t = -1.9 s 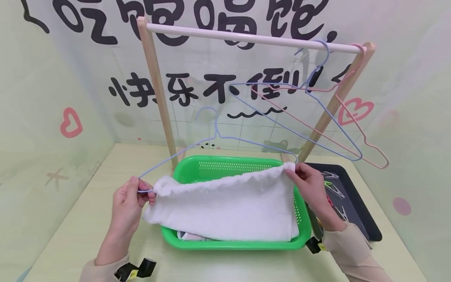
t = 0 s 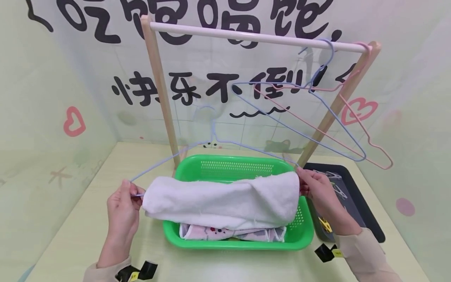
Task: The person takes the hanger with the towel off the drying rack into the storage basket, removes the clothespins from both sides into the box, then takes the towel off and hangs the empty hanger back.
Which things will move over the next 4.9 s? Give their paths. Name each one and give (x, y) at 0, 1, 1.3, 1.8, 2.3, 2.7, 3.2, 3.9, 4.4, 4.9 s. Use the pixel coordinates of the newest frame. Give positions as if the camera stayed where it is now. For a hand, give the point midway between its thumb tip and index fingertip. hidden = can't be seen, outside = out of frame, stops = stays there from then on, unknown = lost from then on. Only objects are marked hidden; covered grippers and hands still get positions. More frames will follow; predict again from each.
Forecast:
white towel: (223, 201) (221, 203) (220, 200) (235, 189) (234, 190) (237, 193) (235, 192) (235, 196) (233, 197) (233, 190)
light blue wire hanger: (214, 143) (213, 147) (210, 144) (211, 136) (210, 133) (216, 138) (207, 135) (213, 137) (215, 137) (204, 130)
left hand: (126, 186) (138, 181) (133, 173) (132, 168) (135, 169) (140, 171) (133, 171) (138, 173) (138, 172) (129, 172)
right hand: (287, 174) (279, 189) (281, 203) (302, 211) (293, 193) (279, 176) (280, 203) (275, 180) (265, 187) (271, 213)

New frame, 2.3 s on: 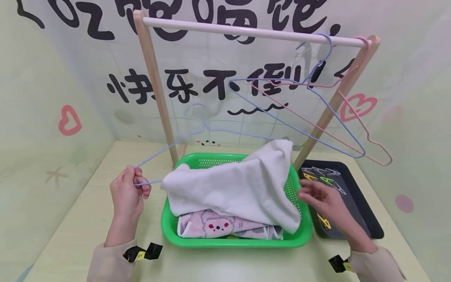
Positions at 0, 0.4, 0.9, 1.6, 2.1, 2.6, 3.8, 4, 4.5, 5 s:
white towel: (233, 188) (235, 192) (233, 191) (233, 194) (231, 196) (232, 189) (228, 201) stops
light blue wire hanger: (207, 132) (214, 136) (204, 133) (210, 135) (212, 136) (201, 128) (219, 140) (224, 143) (235, 136) (276, 85)
left hand: (131, 169) (136, 171) (129, 171) (134, 172) (134, 172) (125, 172) (137, 174) (140, 175) (155, 174) (160, 176)
right hand: (291, 191) (278, 174) (278, 201) (273, 178) (263, 185) (269, 212) (295, 163) (293, 169) (308, 168) (346, 153)

